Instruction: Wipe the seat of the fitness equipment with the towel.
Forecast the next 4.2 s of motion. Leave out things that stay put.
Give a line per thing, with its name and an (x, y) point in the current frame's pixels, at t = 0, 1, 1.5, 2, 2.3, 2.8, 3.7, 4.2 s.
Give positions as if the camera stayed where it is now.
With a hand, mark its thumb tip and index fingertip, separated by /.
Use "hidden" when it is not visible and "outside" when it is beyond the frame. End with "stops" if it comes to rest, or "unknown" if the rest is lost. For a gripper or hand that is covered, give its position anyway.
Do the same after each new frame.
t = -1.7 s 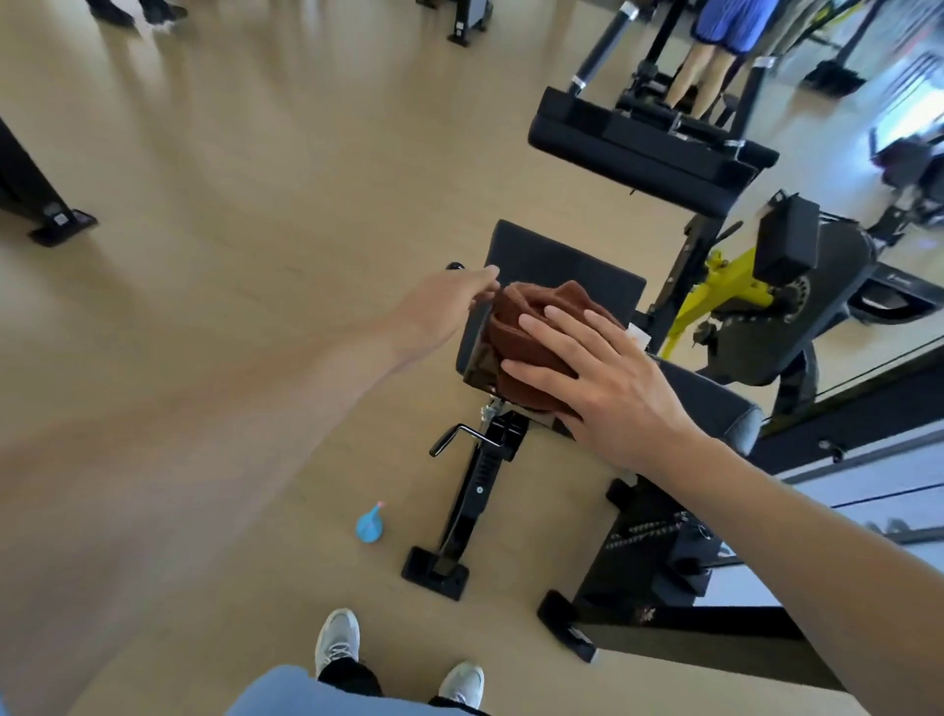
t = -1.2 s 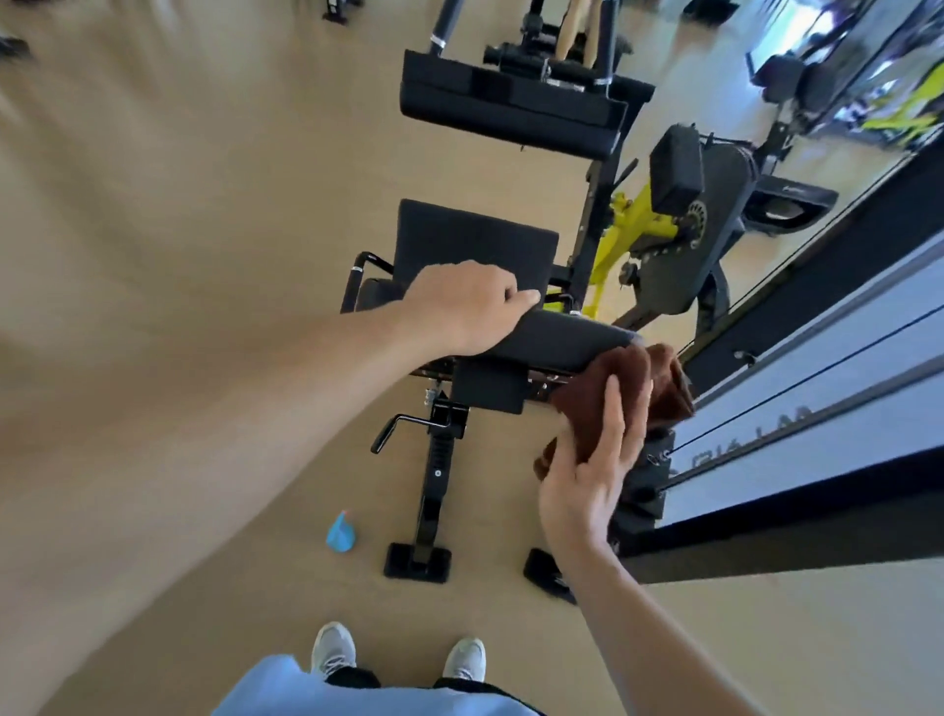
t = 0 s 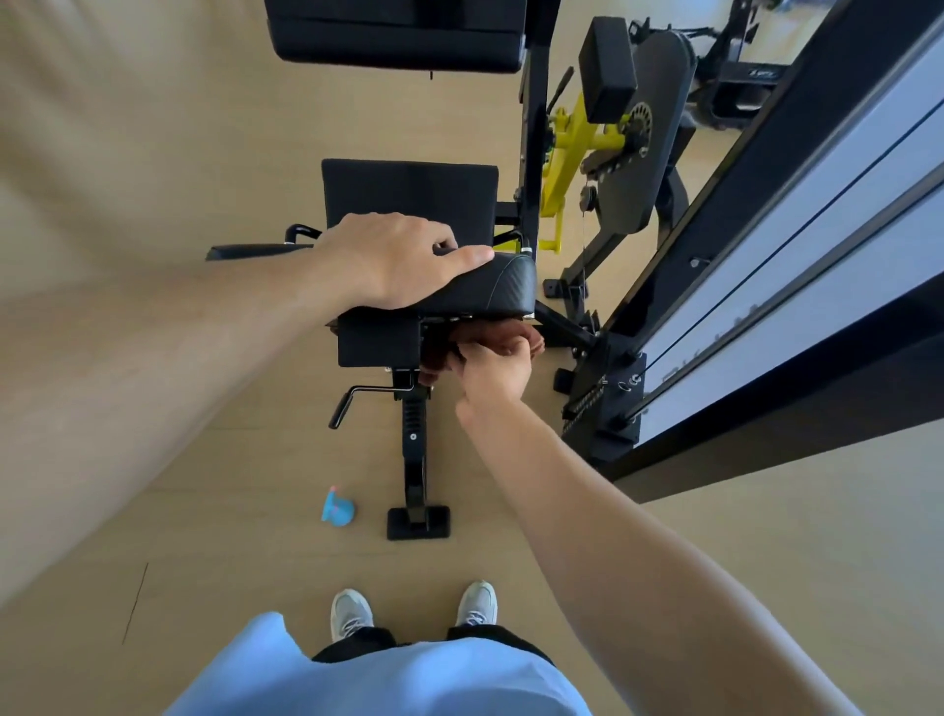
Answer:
brown towel: (487, 338) (483, 329) (488, 332) (460, 335) (452, 364) (388, 376) (396, 383) (392, 384)
left hand: (493, 241)/(456, 268) (474, 340)/(477, 341) (462, 340)/(477, 349) (445, 336)/(457, 344) (432, 379)/(444, 380) (359, 377)/(366, 373) (383, 385)/(372, 371) (367, 393)/(354, 382)
right hand: (458, 350)/(480, 338) (472, 334)/(493, 336) (481, 343)/(484, 350) (464, 342)/(467, 337) (447, 382)/(448, 375) (380, 374)/(396, 368) (412, 389)/(420, 384) (405, 385)/(410, 383)

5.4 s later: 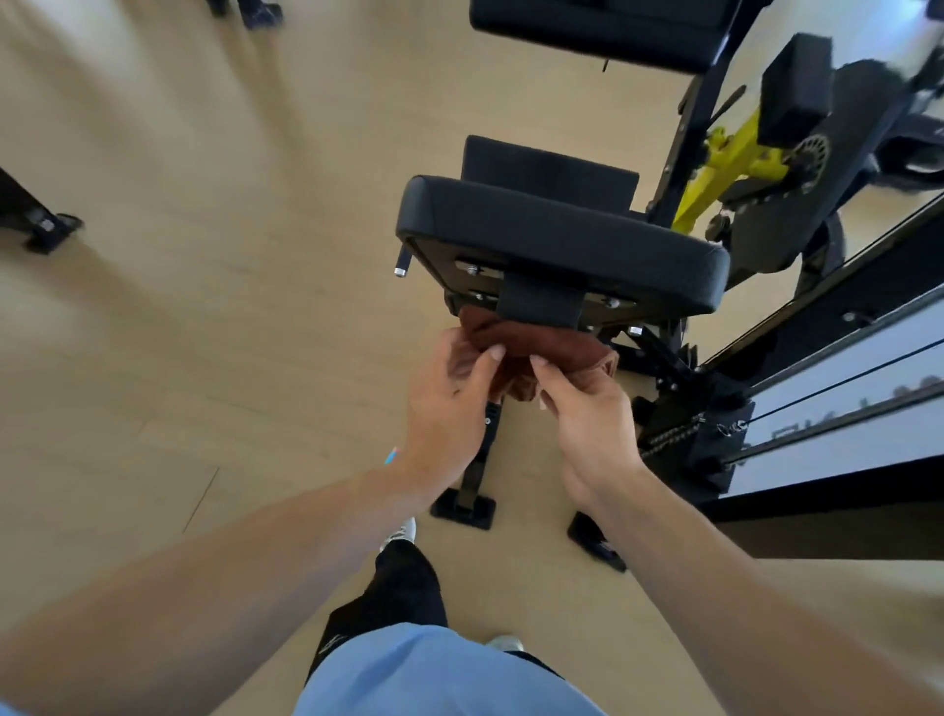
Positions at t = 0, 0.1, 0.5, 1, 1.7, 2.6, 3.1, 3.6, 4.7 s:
brown towel: (528, 348) (526, 344) (479, 323) (480, 342) (447, 286) (444, 289) (445, 282) (453, 304) (541, 299)
left hand: (492, 348)/(493, 337) (490, 344)/(491, 332) (474, 327)/(479, 310) (461, 340)/(463, 333) (424, 299)/(417, 287) (423, 289)/(430, 287) (419, 284)/(425, 269) (445, 298)/(450, 299) (517, 284)/(509, 285)
right hand: (536, 359)/(532, 348) (533, 358)/(533, 350) (495, 342)/(501, 331) (491, 348)/(493, 347) (448, 302)/(435, 295) (448, 294)/(451, 288) (456, 298)/(459, 288) (461, 308)/(469, 308) (570, 316)/(558, 296)

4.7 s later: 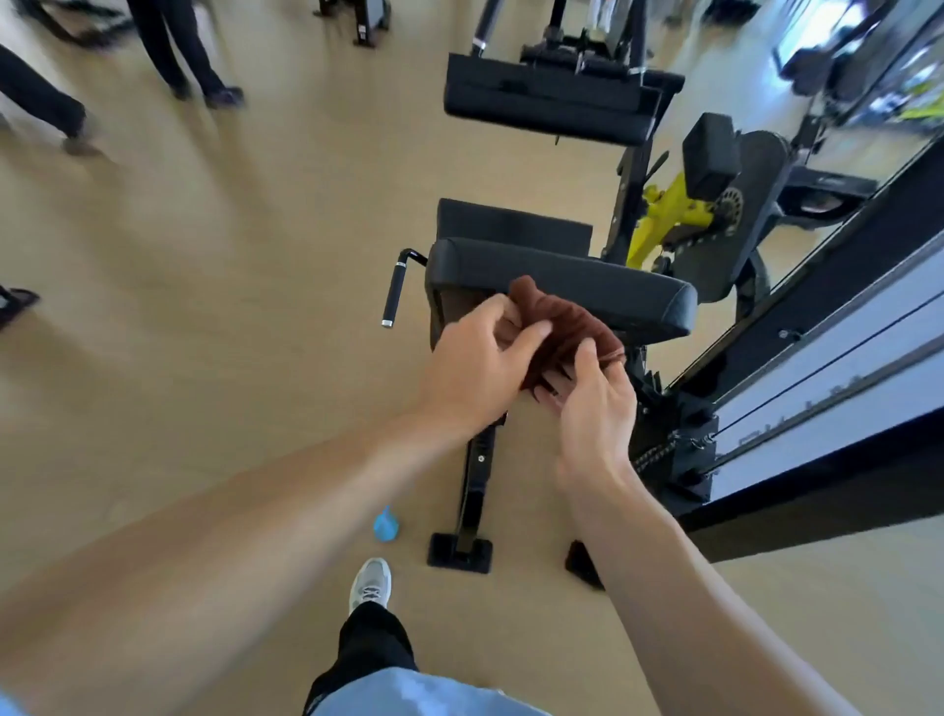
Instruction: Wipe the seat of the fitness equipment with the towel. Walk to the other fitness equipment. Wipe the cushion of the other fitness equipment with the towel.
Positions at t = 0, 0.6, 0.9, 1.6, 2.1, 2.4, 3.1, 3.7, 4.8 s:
brown towel: (562, 331) (558, 384) (388, 466) outside outside outside outside outside outside
left hand: (545, 319)/(533, 321) (533, 385)/(533, 378) (365, 471)/(361, 460) outside outside outside outside outside outside
right hand: (587, 342)/(573, 327) (587, 402)/(573, 370) (420, 455)/(408, 457) outside outside outside outside outside outside

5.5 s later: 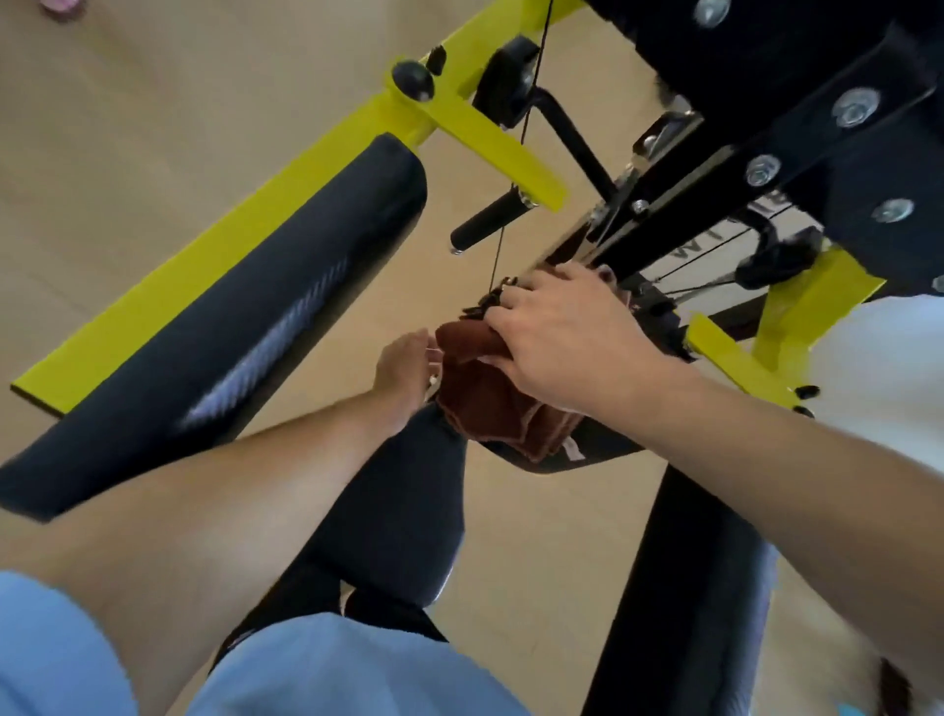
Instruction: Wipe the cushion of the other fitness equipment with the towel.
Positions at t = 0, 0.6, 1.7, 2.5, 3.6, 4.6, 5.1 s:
brown towel: (494, 396) (509, 358) (620, 427) (552, 448) (608, 433) (457, 401) (516, 450)
left hand: (423, 342)/(443, 346) (412, 333)/(443, 356) (694, 317)/(657, 327) (757, 411)/(687, 388) (721, 250)/(691, 295) (388, 270)/(414, 300) (356, 348)/(384, 375)
right hand: (479, 346)/(500, 334) (523, 359)/(508, 324) (651, 426)/(696, 345) (562, 450)/(625, 427) (624, 428)/(690, 394) (467, 411)/(470, 380) (512, 469)/(486, 448)

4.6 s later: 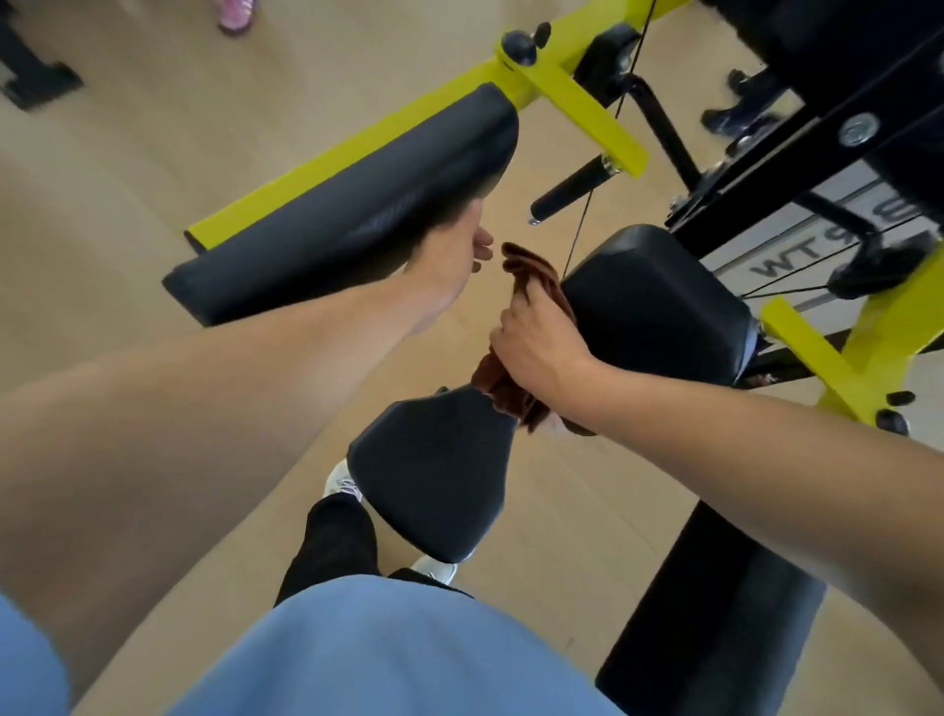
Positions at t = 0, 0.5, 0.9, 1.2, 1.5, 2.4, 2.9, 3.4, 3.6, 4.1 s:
brown towel: (516, 347) (566, 420) (536, 490) (559, 452) (622, 432) (733, 306) (670, 269) (716, 304) (722, 351) (683, 270)
left hand: (474, 203)/(491, 241) (434, 278)/(454, 312) (694, 171)/(677, 192) (785, 270)/(722, 266) (788, 268)/(719, 275) (738, 183)/(747, 216) (751, 147)/(742, 205) (742, 155)/(719, 212) (740, 173)/(713, 221) (618, 186)/(625, 231)
right hand: (524, 356)/(532, 330) (559, 436)/(537, 415) (512, 503)/(518, 498) (606, 438)/(579, 440) (684, 411)/(644, 414) (768, 322)/(780, 280) (691, 237)/(697, 219) (735, 295)/(750, 269) (766, 314)/(760, 301) (673, 178)/(644, 243)

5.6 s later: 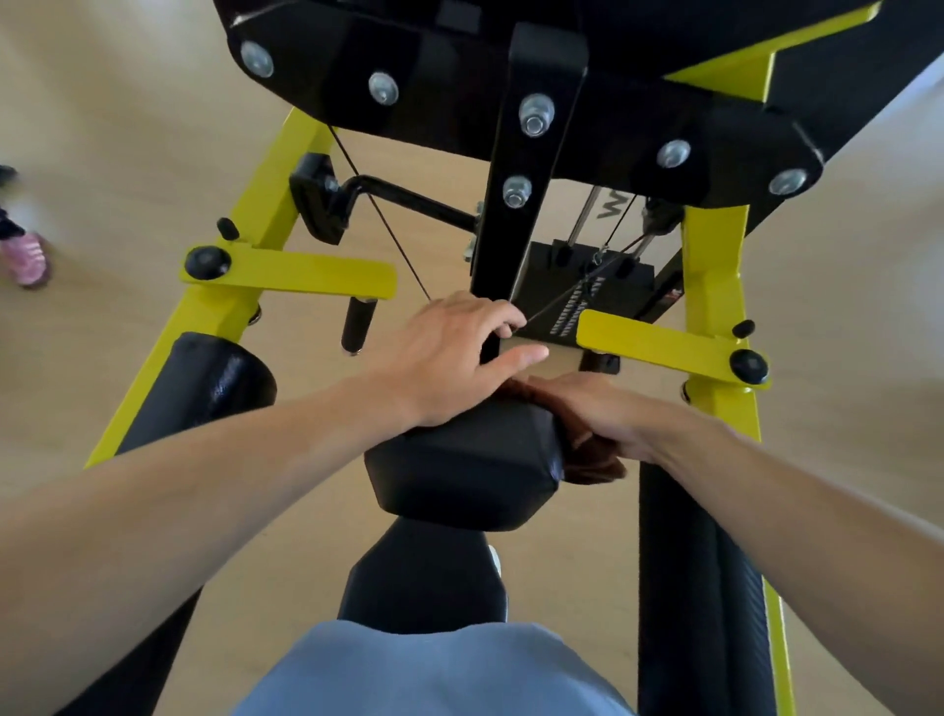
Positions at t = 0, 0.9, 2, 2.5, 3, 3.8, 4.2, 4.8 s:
brown towel: (578, 443) (487, 411) (488, 443) (441, 412) (456, 401) (385, 418) (377, 462) (424, 433)
left hand: (540, 344)/(520, 326) (426, 342)/(423, 379) (467, 412)/(467, 382) (421, 355)/(422, 386) (444, 401)/(451, 397) (364, 407)/(395, 380) (360, 476)/(375, 441) (399, 544)/(378, 489)
right hand: (515, 374)/(519, 422) (458, 360)/(450, 373) (499, 394)/(486, 390) (463, 357)/(472, 386) (464, 393)/(475, 414) (404, 381)/(389, 362) (357, 438)/(353, 406) (417, 516)/(441, 486)

